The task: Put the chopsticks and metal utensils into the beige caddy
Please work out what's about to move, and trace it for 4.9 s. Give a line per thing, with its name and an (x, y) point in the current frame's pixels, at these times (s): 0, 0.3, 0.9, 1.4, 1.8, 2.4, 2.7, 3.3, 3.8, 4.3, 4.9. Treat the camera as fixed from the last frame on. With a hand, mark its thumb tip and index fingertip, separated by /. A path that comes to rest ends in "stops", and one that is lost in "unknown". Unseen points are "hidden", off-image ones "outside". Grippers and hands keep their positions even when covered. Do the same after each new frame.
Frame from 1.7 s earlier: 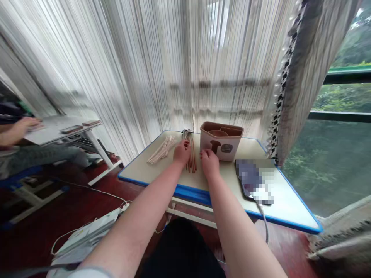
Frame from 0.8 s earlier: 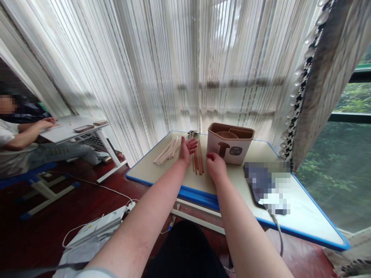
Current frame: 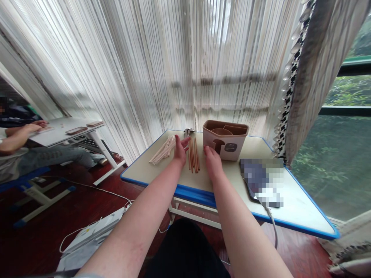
brown wooden chopstick: hidden (196, 154) (197, 154) (200, 152) (202, 147) (207, 145) (207, 145) (208, 145) (210, 143) (220, 137) (215, 111)
left hand: (176, 136)/(191, 137) (175, 136)/(191, 135) (178, 135)/(192, 137) (180, 136)/(192, 140) (190, 144)/(192, 142) (199, 147)/(200, 141) (201, 146)/(202, 144) (203, 145)/(204, 143) (204, 144)/(206, 143) (211, 147)/(213, 147) (212, 133)/(213, 135)
right hand: (208, 148)/(204, 146) (201, 160)/(199, 155) (200, 162)/(199, 157) (204, 163)/(205, 160) (211, 155)/(212, 147) (215, 146)/(224, 138) (214, 146)/(223, 138) (212, 146)/(219, 139) (216, 145)/(218, 142) (220, 141)/(221, 138) (214, 111)/(213, 114)

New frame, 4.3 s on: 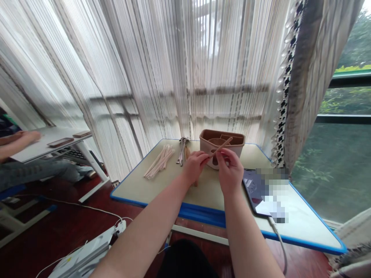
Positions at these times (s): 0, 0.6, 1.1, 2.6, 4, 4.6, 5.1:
brown wooden chopstick: (218, 149) (212, 123) (235, 97) (234, 101) (234, 106) (227, 114) (226, 118)
left hand: (209, 159)/(211, 158) (210, 145)/(211, 147) (231, 117)/(231, 121) (229, 115)/(231, 118) (228, 119)/(229, 121) (225, 128)/(226, 130) (224, 129)/(225, 130)
right hand: (219, 154)/(219, 150) (212, 124)/(211, 126) (237, 91)/(234, 96) (236, 98)/(234, 99) (237, 104)/(234, 104) (229, 114)/(226, 116) (227, 115)/(225, 117)

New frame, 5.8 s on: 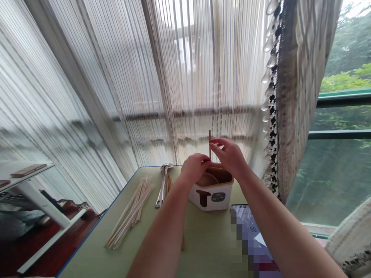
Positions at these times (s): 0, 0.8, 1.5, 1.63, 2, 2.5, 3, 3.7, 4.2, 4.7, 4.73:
brown wooden chopstick: (210, 154) (212, 158) (209, 157) (209, 157) (235, 163) stops
brown wooden chopstick: hidden hidden hidden hidden hidden hidden (170, 214) (175, 214) (180, 208) (188, 211) (188, 212)
left hand: (210, 162)/(211, 162) (211, 160)/(211, 159) (208, 161)/(210, 161) (205, 161)/(208, 158) (203, 153)/(198, 147) (167, 166)/(170, 164) (150, 203)/(166, 199) (151, 204)/(170, 204) (163, 205)/(172, 204) (176, 212)/(174, 196) (177, 212)/(176, 196)
right hand: (211, 144)/(210, 143) (211, 144)/(210, 145) (211, 148)/(209, 148) (211, 148)/(209, 149) (215, 145)/(215, 142) (219, 183)/(214, 172) (179, 229)/(175, 222) (185, 232)/(183, 225) (195, 225)/(191, 215) (203, 223)/(207, 215) (204, 225)/(208, 217)

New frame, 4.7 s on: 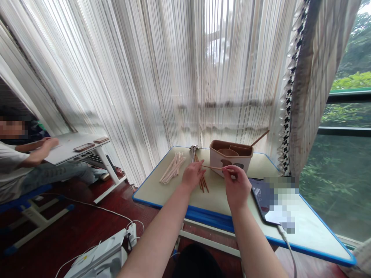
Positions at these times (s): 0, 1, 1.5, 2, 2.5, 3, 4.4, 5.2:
brown wooden chopstick: (213, 168) (217, 168) (223, 151) (257, 117) (246, 127) (248, 125) (246, 139) (254, 144)
left hand: (205, 170)/(204, 161) (208, 168)/(209, 168) (214, 157)/(215, 156) (240, 133)/(241, 133) (238, 138)/(240, 139) (239, 136)/(241, 137) (244, 143)/(244, 144) (243, 146)/(245, 145)
right hand: (225, 170)/(228, 167) (224, 169)/(224, 166) (228, 150)/(225, 148) (262, 114)/(258, 112) (251, 120)/(248, 120) (253, 118)/(252, 118) (254, 125)/(252, 124) (264, 133)/(265, 133)

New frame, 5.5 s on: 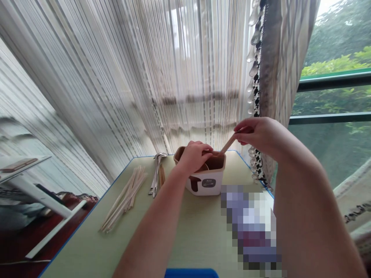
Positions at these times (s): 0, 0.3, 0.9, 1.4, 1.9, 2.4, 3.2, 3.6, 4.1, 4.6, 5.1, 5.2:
brown wooden chopstick: hidden hidden hidden (160, 212) (167, 204) (170, 202) (177, 202) (176, 202) (178, 199) (161, 195) (156, 190) (157, 190)
left hand: (211, 154)/(213, 152) (211, 154)/(212, 152) (203, 145)/(205, 143) (150, 184)/(152, 177) (160, 193)/(164, 187) (169, 197)/(170, 196) (165, 191)/(164, 200) (166, 191)/(164, 200) (165, 191)/(164, 199) (157, 185)/(163, 184) (156, 189)/(163, 182) (158, 191)/(164, 182)
right hand: (234, 135)/(235, 133) (232, 137)/(234, 134) (240, 129)/(243, 122) (173, 214)/(173, 203) (179, 223)/(179, 220) (187, 216)/(187, 216) (196, 210)/(194, 210) (195, 216)/(192, 212) (197, 214)/(197, 200) (188, 217)/(196, 191) (186, 220)/(182, 216) (186, 219)/(183, 216)

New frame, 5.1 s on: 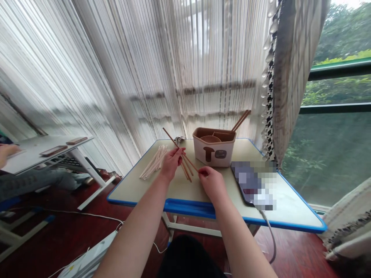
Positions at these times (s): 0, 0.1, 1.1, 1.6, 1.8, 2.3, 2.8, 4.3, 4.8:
brown wooden chopstick: (181, 151) (182, 151) (187, 147) (185, 148) (185, 147) (186, 146) (209, 128) (214, 124) (213, 117)
left hand: (182, 149)/(186, 148) (184, 150)/(186, 148) (188, 155)/(190, 153) (187, 154)/(190, 151) (187, 154)/(189, 151) (188, 149)/(189, 147) (211, 136)/(211, 135) (218, 116)/(219, 116) (218, 112)/(220, 112)
right hand: (202, 174)/(199, 173) (202, 174)/(199, 173) (192, 177)/(190, 178) (192, 177)/(191, 178) (192, 176)/(190, 178) (194, 174)/(193, 177) (206, 164)/(203, 162) (210, 161)/(208, 159) (226, 92)/(228, 92)

